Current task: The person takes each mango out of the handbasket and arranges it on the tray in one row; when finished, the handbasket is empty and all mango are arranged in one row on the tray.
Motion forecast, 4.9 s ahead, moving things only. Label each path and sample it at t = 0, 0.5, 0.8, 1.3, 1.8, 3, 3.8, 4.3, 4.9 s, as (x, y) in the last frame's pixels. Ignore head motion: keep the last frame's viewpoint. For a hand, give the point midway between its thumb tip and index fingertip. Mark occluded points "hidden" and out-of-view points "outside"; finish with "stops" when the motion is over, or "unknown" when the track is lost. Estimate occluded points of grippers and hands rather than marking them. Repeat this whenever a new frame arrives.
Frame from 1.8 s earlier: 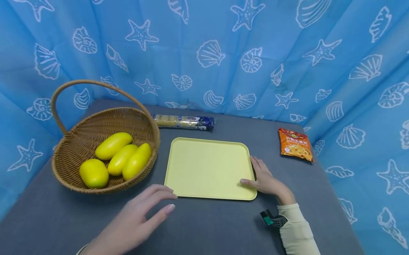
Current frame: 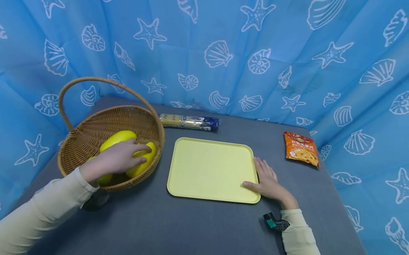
yellow mango: (142, 159) (144, 156) (143, 156) (142, 152) (135, 147) (189, 154) (187, 152) stops
left hand: (154, 156) (152, 162) (149, 161) (149, 155) (142, 151) (195, 155) (192, 153) (188, 151) (188, 152)

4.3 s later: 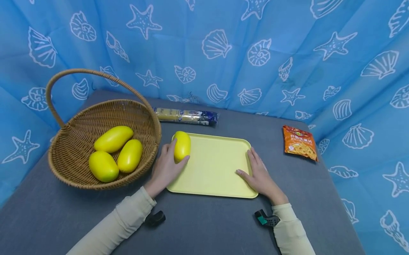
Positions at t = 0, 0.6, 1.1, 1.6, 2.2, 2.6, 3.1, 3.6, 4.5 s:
left hand: (186, 147) (186, 148) (185, 185) (133, 158) (121, 125) (124, 125) (125, 132) (125, 134) (121, 136)

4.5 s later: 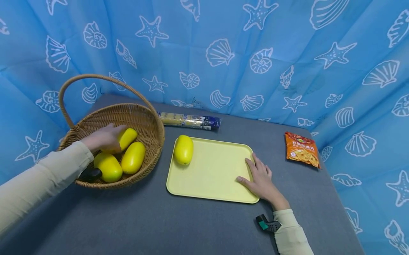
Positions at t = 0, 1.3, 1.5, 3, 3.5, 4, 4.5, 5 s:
yellow mango: (124, 140) (138, 159) (184, 184) (206, 153) stops
left hand: (127, 138) (148, 165) (190, 187) (214, 153) stops

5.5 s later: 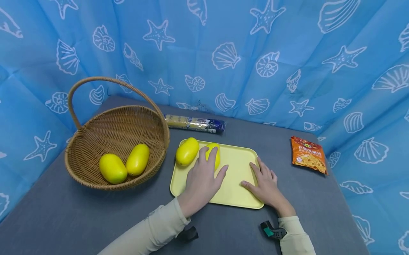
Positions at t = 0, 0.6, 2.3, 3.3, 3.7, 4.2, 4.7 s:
yellow mango: (113, 169) (113, 169) (116, 168) (113, 158) (118, 150) (143, 156) (182, 165)
left hand: (226, 157) (172, 153) (125, 157) (124, 152) (129, 145) (148, 157) (182, 164)

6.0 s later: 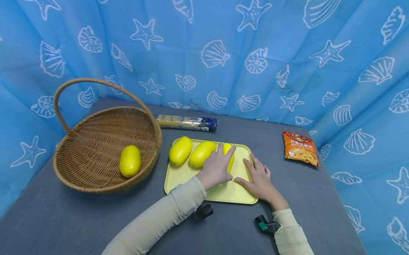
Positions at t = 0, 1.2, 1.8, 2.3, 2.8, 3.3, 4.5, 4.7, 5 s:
left hand: (237, 161) (242, 158) (242, 157) (245, 155) (222, 172) (149, 157) (140, 157) (144, 156) (146, 157)

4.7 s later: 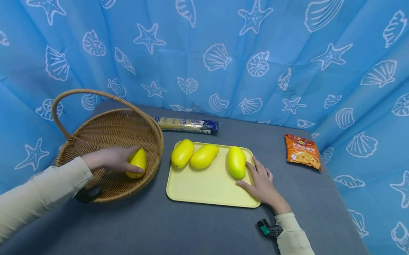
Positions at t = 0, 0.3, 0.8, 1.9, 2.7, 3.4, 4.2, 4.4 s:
yellow mango: (136, 163) (137, 163) (137, 162) (137, 158) (138, 152) (169, 166) (233, 161) (249, 161)
left hand: (146, 159) (148, 159) (148, 159) (147, 156) (148, 150) (181, 166) (244, 163) (258, 162)

